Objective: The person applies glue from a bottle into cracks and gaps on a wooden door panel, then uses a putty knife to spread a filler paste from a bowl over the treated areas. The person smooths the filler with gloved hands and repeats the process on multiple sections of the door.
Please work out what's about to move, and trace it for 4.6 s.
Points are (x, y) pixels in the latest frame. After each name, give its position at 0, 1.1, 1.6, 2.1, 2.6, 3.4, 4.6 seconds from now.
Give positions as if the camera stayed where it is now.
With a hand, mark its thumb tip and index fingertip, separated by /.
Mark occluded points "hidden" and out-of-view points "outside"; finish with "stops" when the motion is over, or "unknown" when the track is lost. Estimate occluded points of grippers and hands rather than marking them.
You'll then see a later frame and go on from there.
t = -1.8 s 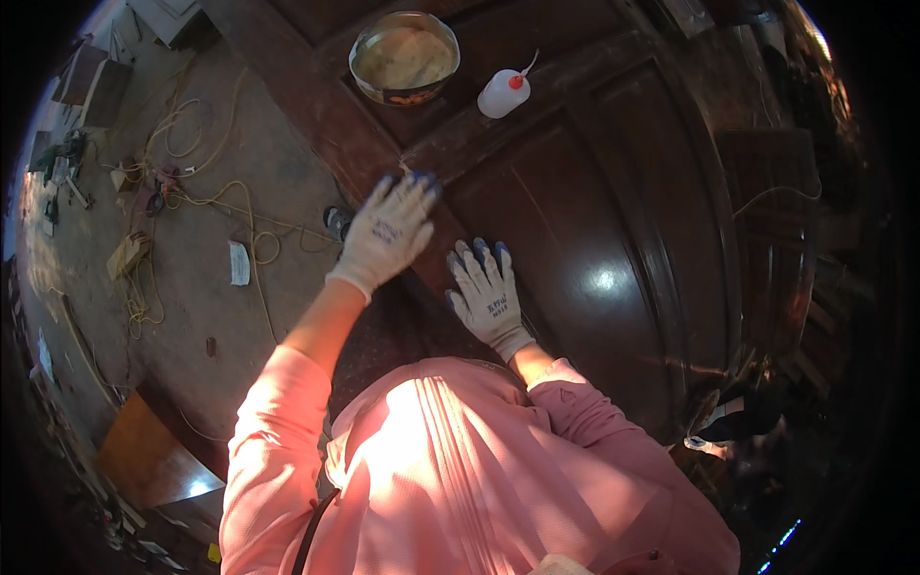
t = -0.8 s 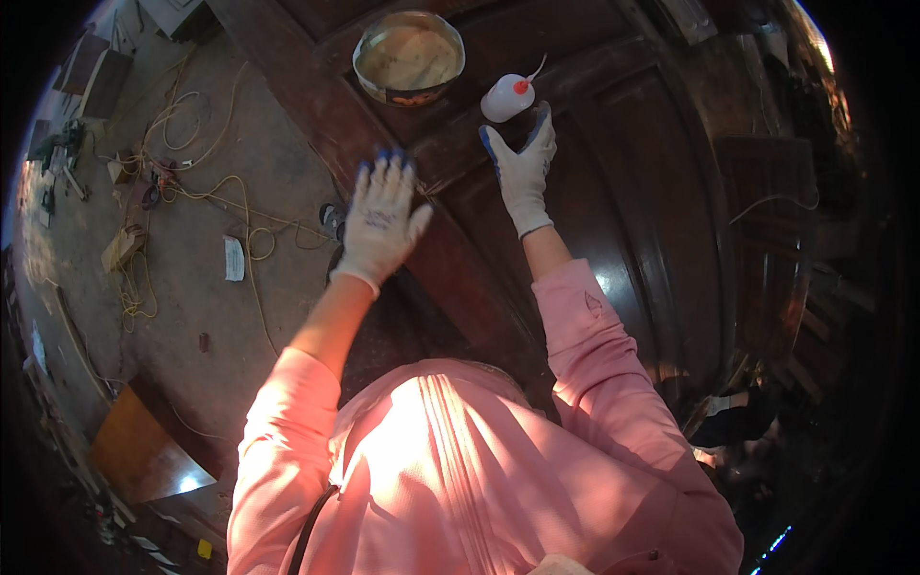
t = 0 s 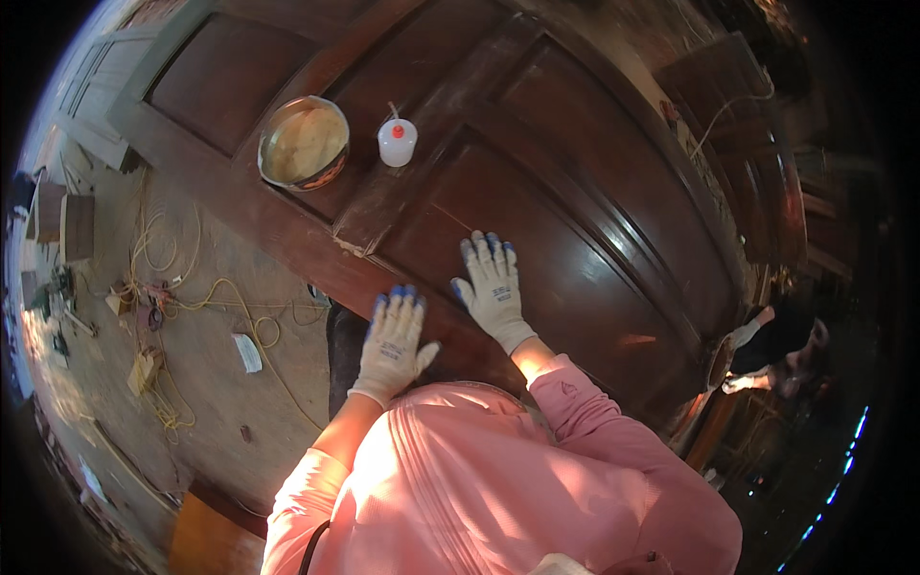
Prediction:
white glue bottle with red cap: (397, 142) (397, 142) (397, 142) (397, 142) (397, 142) (418, 144) (299, 154)
left hand: (434, 345)/(417, 298) (334, 272)/(327, 226) (391, 359)/(407, 346) (295, 153)/(297, 140) (338, 159)/(333, 154) (343, 141)/(345, 133) (324, 274)/(332, 279)
right hand: (455, 280)/(467, 241) (443, 362)/(477, 339) (403, 460)/(402, 457) (477, 401)/(480, 403) (422, 269)/(428, 260) (417, 154)/(438, 115) (350, 251)/(350, 249)

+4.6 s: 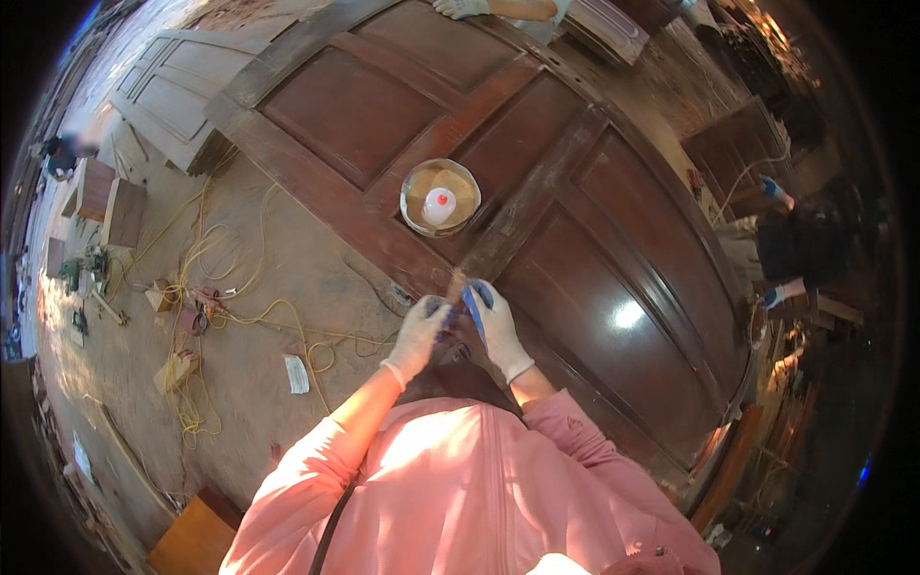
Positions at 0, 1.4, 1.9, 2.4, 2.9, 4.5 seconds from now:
small metal putty knife: (456, 292) (598, 429) (588, 447) (602, 458) (604, 441) (594, 448)
left hand: (447, 304)/(451, 309) (543, 325)/(544, 305) unknown
right hand: (470, 288)/(465, 287) (594, 434)/(590, 422) (590, 447)/(585, 443) (603, 461)/(596, 456) (607, 444)/(598, 445) (587, 457)/(580, 456)

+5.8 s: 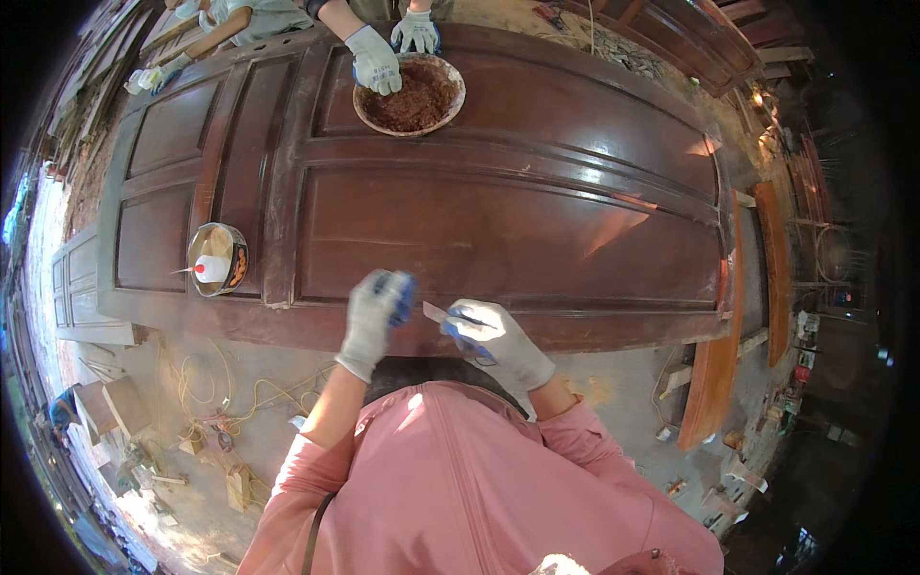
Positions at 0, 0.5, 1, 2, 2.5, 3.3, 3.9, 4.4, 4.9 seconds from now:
small metal putty knife: (438, 313) (418, 270) (458, 235) (426, 134) (444, 102) (432, 111) (427, 115) (438, 95) (442, 94)
left hand: (400, 277)/(402, 289) (415, 260)/(412, 270) (356, 194)/(364, 206) (377, 211)/(359, 184) (384, 224)/(365, 192) stops
right hand: (453, 318)/(450, 327) (423, 278)/(426, 291) (470, 253)/(471, 233) (432, 138)/(436, 144) (443, 110)/(447, 109) (429, 111)/(438, 113) (426, 108)/(435, 116) (439, 92)/(445, 95) (441, 92)/(447, 94)

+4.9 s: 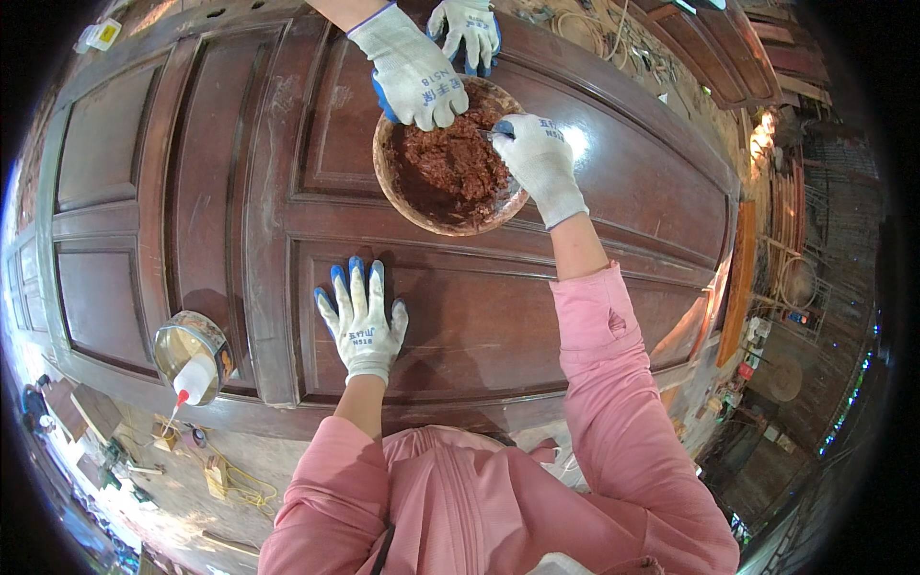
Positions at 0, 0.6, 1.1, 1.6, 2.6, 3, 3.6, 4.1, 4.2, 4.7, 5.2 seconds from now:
small metal putty knife: (492, 137) (478, 136) (473, 139) (479, 144) (311, 193) (307, 195) (308, 194) (306, 193) (308, 196) (302, 193) (299, 196)
right hand: (492, 137)/(496, 136) (478, 137)/(480, 130) (479, 141)/(480, 136) (495, 142)/(486, 143) (325, 203)/(319, 185) (323, 206)/(314, 189) (326, 205)/(315, 190) (321, 203)/(315, 190) (321, 204)/(315, 192) (316, 208)/(309, 195) (319, 201)/(307, 190)

